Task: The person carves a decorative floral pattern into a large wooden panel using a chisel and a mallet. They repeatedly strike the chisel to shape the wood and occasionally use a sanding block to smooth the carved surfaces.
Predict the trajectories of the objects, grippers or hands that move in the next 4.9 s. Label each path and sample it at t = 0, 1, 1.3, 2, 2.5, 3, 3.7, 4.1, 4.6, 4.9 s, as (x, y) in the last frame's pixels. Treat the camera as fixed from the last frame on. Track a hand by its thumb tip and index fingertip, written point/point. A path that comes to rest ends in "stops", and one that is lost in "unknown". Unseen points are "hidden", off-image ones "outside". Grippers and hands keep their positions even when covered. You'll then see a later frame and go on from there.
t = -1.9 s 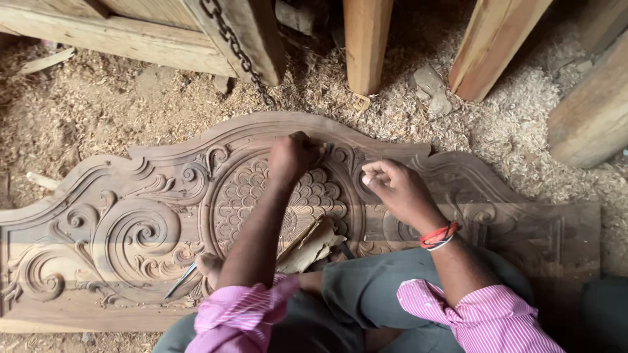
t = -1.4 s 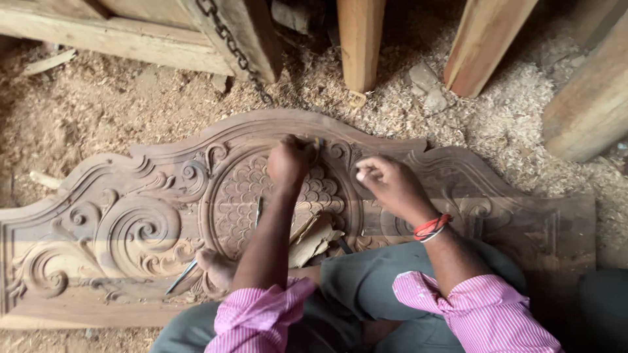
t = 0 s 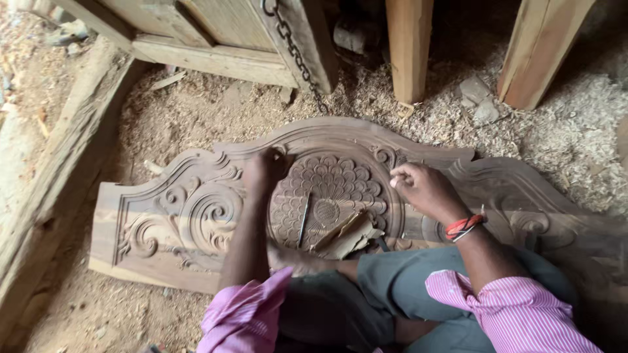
small folded sandpaper piece: (289, 157) (276, 171) (274, 181) (271, 202) (376, 233) (388, 255) (386, 337) (449, 266) (418, 234) (404, 202)
left hand: (295, 155)/(279, 158) (280, 172)/(267, 180) (302, 150)/(299, 148) (269, 195)/(263, 197) (371, 241)/(368, 234) (367, 270)/(368, 254) (353, 325)/(360, 323) outside (244, 198)/(249, 186) (271, 192)/(275, 186)
right hand: (393, 182)/(395, 175) (397, 186)/(398, 178) (399, 183)/(401, 174) (401, 179)/(403, 172) (372, 242)/(375, 230) (382, 255)/(380, 238) (387, 339)/(375, 316) (447, 262)/(450, 252) (416, 235)/(422, 227) (402, 202)/(406, 192)

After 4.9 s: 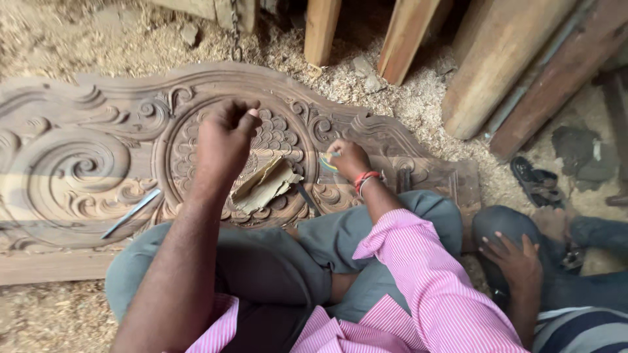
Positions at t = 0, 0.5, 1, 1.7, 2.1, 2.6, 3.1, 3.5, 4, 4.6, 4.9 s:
small folded sandpaper piece: (329, 162) (319, 152) (318, 171) (320, 143) (321, 137) (314, 138) (317, 140) (317, 146) (305, 125) (305, 131) (309, 130)
left hand: (255, 111)/(255, 108) (236, 101)/(237, 97) (235, 103)/(236, 101) (239, 110)/(241, 104) (244, 110)/(244, 108) (245, 112)/(246, 107) (250, 118)/(251, 113) (261, 126)/(258, 121) stops
right hand: (327, 161)/(330, 154) (312, 156)/(318, 151) (313, 157)/(318, 153) (314, 147)/(321, 145) (314, 141)/(322, 140) (313, 139)/(321, 139) (312, 131)/(319, 131) (308, 129)/(317, 127) (305, 126)/(313, 125) (306, 124)/(311, 121) (307, 123)/(313, 118)

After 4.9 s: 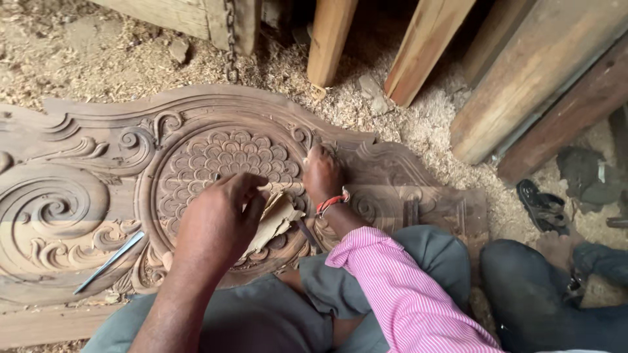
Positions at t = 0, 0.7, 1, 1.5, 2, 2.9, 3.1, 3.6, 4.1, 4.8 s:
small folded sandpaper piece: (307, 160) (342, 209) (345, 231) (329, 214) (325, 157) (307, 146) (277, 125) (288, 133) (389, 166) (359, 186)
left hand: (265, 190)/(265, 178) (277, 214)/(268, 199) (338, 240)/(326, 212) (325, 210)/(318, 206) (287, 208)/(282, 200) (281, 226)/(266, 207) (287, 217)/(276, 196) (273, 229)/(274, 218) (302, 231)/(294, 219) (320, 242)/(304, 230)
right hand: (306, 152)/(311, 146) (337, 199)/(337, 195) (346, 218)/(343, 213) (347, 251)/(346, 237) (331, 172)/(317, 161) (318, 156)/(294, 146) (291, 142)/(278, 127) (297, 145)/(277, 131) (403, 163)/(381, 159) (363, 191)/(359, 184)

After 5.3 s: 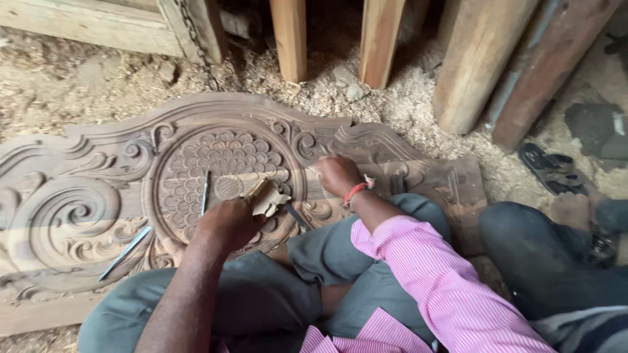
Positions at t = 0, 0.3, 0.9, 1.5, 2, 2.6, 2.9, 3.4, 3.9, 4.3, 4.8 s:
small folded sandpaper piece: (315, 169) hidden hidden hidden (300, 169) (299, 171) (298, 171) (297, 172) (349, 146) (326, 145) (296, 144)
large crumpled tan sandpaper sheet: (266, 199) (266, 199) (266, 199) (266, 199) (266, 199) (266, 199) (266, 199) (266, 199) (257, 220) (232, 216) (232, 216)
left hand: (263, 223)/(249, 216) (255, 221)/(244, 214) (254, 217)/(242, 212) (256, 219)/(245, 212) (256, 221)/(248, 218) (255, 219)/(248, 207) (257, 221)/(244, 217) (263, 219)/(259, 196) (260, 224)/(254, 206) (259, 224)/(255, 206) (253, 222)/(249, 216)
right hand: (319, 183)/(320, 179) (318, 191)/(318, 188) (314, 189)/(309, 186) (322, 198)/(316, 198) (307, 183)/(306, 181) (297, 192)/(291, 191) (304, 181)/(305, 180) (299, 180)/(295, 179) (347, 150)/(342, 143) (315, 170)/(310, 170) (298, 148)/(294, 145)

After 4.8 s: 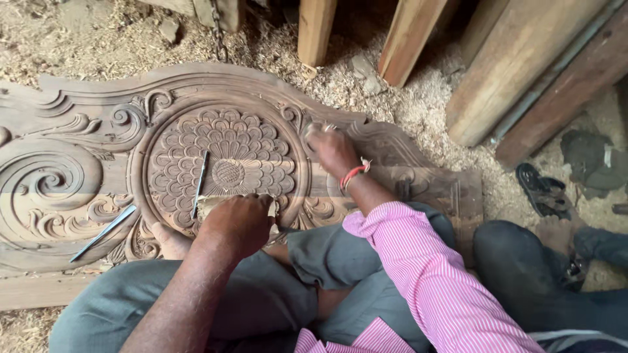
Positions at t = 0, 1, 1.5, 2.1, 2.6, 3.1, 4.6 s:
small folded sandpaper piece: (312, 132) (312, 126) (309, 129) (312, 123) (308, 124) (279, 109) (282, 101)
left hand: (268, 214)/(263, 207) (263, 214)/(265, 207) (257, 214)/(267, 203) (253, 215)/(264, 205) (253, 216)/(266, 205) (260, 212)/(264, 204) (266, 217)/(270, 197)
right hand: (314, 137)/(310, 133) (314, 143)/(309, 133) (307, 142)/(304, 135) (308, 136)/(306, 125) (309, 135)/(303, 128) (285, 121)/(279, 114) (282, 116)/(280, 104)

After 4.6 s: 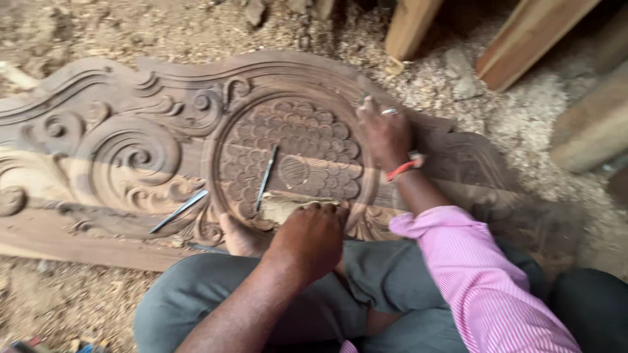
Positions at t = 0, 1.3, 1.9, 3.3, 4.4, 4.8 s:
small folded sandpaper piece: (364, 104) hidden (401, 169) hidden (405, 169) (400, 168)
left hand: (333, 235)/(339, 213) (355, 247)/(348, 226) (355, 247)/(352, 226) (339, 243)/(345, 224) (346, 239)/(337, 229) (341, 235)/(336, 225)
right hand: (361, 121)/(361, 107) (414, 190)/(411, 190) (403, 191)/(403, 191) (423, 187)/(421, 184) (406, 169)/(410, 158) (398, 168)/(404, 166)

